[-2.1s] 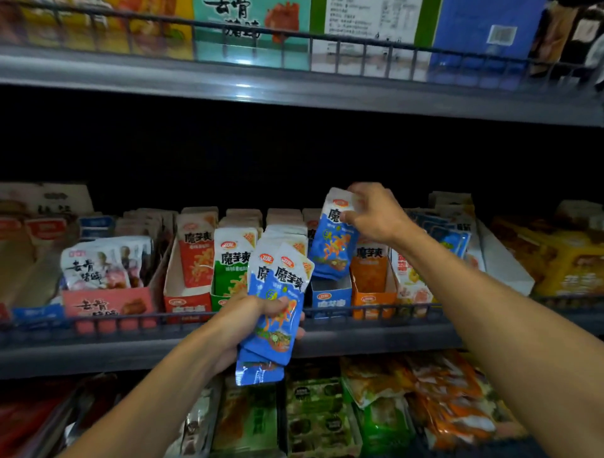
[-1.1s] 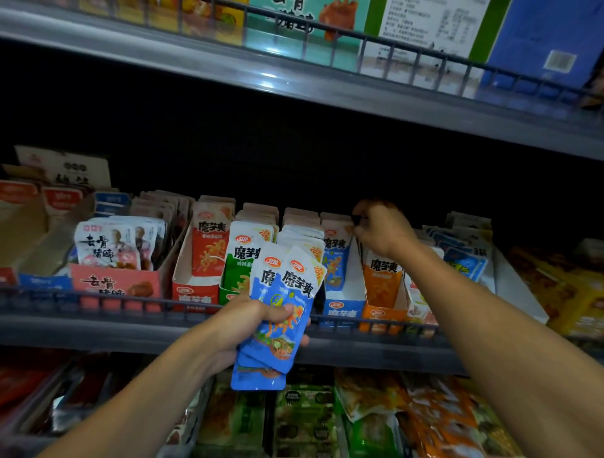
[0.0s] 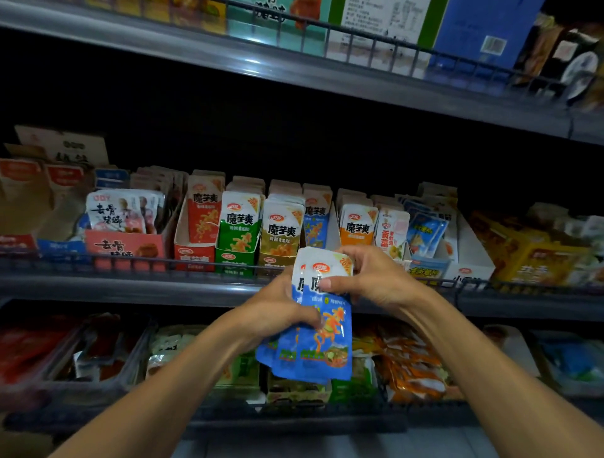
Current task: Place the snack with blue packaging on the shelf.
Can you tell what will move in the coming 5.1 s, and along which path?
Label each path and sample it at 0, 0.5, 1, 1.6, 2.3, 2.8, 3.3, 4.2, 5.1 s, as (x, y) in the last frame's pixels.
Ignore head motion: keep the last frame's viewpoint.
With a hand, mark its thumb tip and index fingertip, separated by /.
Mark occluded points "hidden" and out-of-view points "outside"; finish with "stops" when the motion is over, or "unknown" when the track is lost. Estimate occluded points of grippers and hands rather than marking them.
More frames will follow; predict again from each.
bunch of blue konjac snack packets: (316, 316) (328, 292) (364, 220) (321, 228) (317, 231) stops
left hand: (326, 330)/(321, 281) (330, 324)/(334, 277) (317, 275)/(319, 246) (309, 266)/(315, 250) (303, 280)/(306, 259) (294, 274)/(293, 257) (119, 347)/(135, 312) outside outside
right hand: (316, 286)/(321, 271) (328, 268)/(333, 252) (368, 216)/(377, 209) (319, 221)/(315, 194) (317, 224)/(314, 184) (305, 220)/(310, 186) (115, 284)/(128, 240) outside outside

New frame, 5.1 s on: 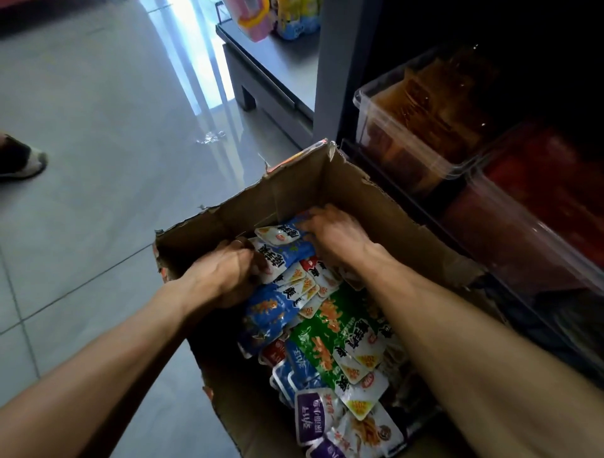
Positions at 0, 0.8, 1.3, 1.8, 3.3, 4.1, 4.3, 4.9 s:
bunch of blue konjac snack packets: (288, 233) (338, 237) (367, 245) hidden hidden hidden hidden hidden
bunch of blue konjac snack packets: (281, 257) (318, 271) (321, 254) outside hidden hidden hidden hidden
left hand: (261, 284)/(270, 273) (290, 253)/(284, 232) (293, 241)/(292, 243) (502, 313)/outside unknown
right hand: (305, 234)/(294, 220) (361, 241)/(364, 252) (385, 241)/(398, 264) outside unknown

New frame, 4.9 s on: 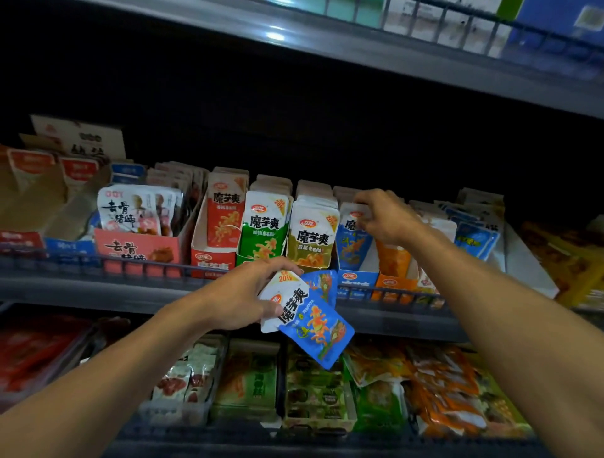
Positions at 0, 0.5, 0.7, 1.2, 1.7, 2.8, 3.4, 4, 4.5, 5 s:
bunch of blue konjac snack packets: (308, 317) (299, 313) (297, 313) (330, 342) (343, 305) (354, 241) (352, 239) (342, 243) (342, 243) hidden
left hand: (284, 306)/(303, 271) (276, 303)/(281, 280) (274, 302)/(276, 288) (309, 302)/(307, 276) (332, 335)/(336, 301) (331, 282)/(349, 251) (332, 284)/(350, 253) (282, 326)/(278, 311) outside outside
right hand: (358, 222)/(351, 203) (355, 213)/(362, 189) (367, 200)/(371, 190) (316, 308)/(309, 291) (353, 285)/(371, 244) (353, 235)/(347, 202) (354, 227)/(358, 199) (316, 247)/(322, 219) (2, 361)/(31, 311) outside

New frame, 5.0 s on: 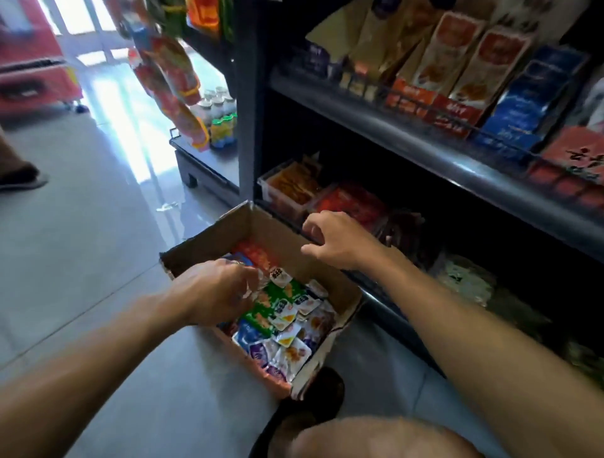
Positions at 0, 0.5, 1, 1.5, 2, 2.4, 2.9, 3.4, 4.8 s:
bunch of blue konjac snack packets: hidden (228, 259) (218, 271) (268, 256) (268, 266) (249, 272) (239, 276) (270, 272) outside
bunch of blue konjac snack packets: hidden hidden hidden (226, 265) (228, 269) (216, 259) (208, 260) (223, 259) outside
left hand: (256, 302)/(257, 292) (231, 290)/(229, 284) (215, 284)/(215, 273) (224, 280)/(218, 262) (222, 283)/(214, 264) (208, 270)/(201, 261) (203, 271)/(195, 265) (216, 268)/(210, 262) outside
right hand: (299, 247)/(304, 229) (258, 255)/(258, 244) (226, 281)/(216, 255) (261, 258)/(261, 254) (260, 266)/(261, 266) (242, 268)/(243, 270) (230, 275)/(242, 271) (266, 272)/(264, 268) outside

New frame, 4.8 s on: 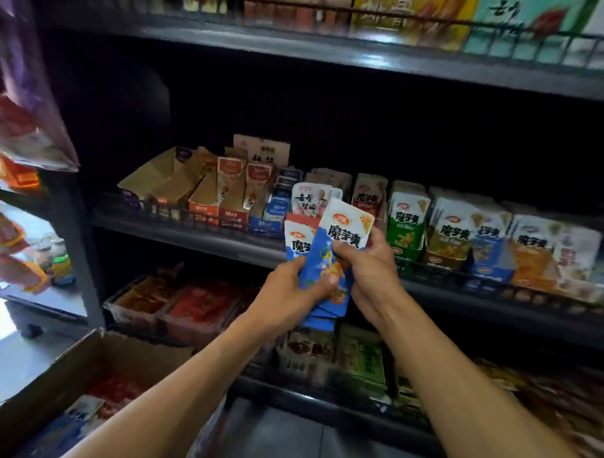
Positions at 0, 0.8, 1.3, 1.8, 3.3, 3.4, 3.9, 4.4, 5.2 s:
bunch of blue konjac snack packets: (336, 257) (573, 253) (510, 236) (494, 237) (533, 229) (533, 229) (533, 229) hidden hidden
bunch of blue konjac snack packets: (304, 269) (461, 277) (464, 291) (460, 287) (524, 286) (528, 283) (512, 241) (491, 241) (502, 239)
left hand: (332, 272)/(333, 272) (456, 281)/(474, 278) (461, 293)/(482, 254) (450, 289)/(485, 260) (523, 297)/(530, 287) (517, 279)/(511, 281) (484, 281)/(488, 253) (478, 277)/(488, 250) (460, 294)/(455, 272)
right hand: (331, 245)/(342, 226) (586, 250)/(593, 240) (514, 227)/(518, 206) (492, 231)/(493, 201) (534, 277)/(534, 266) (539, 274)/(540, 264) (524, 231)/(525, 214) (493, 232)/(492, 203) (474, 233)/(473, 210)

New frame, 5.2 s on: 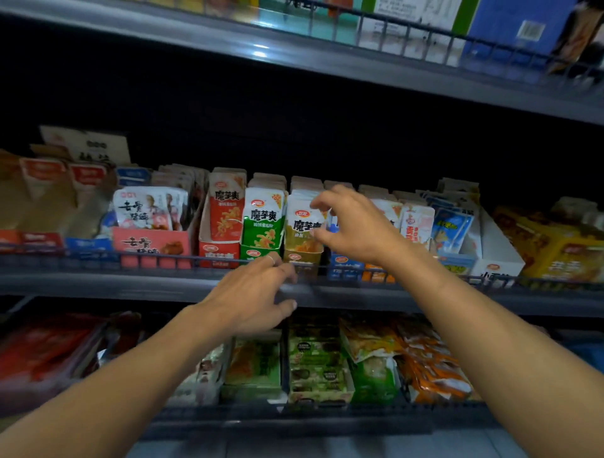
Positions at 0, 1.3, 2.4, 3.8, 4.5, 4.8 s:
bunch of blue konjac snack packets: hidden outside outside outside (63, 431) (139, 412)
bunch of blue konjac snack packets: hidden outside outside outside (90, 359) (176, 346)
left hand: (301, 297)/(300, 272) outside outside outside (99, 326)/(118, 356) (196, 347)/(201, 352)
right hand: (309, 230)/(310, 204) outside outside (15, 376)/(13, 385) (157, 280)/(150, 288) (214, 264)/(215, 261)

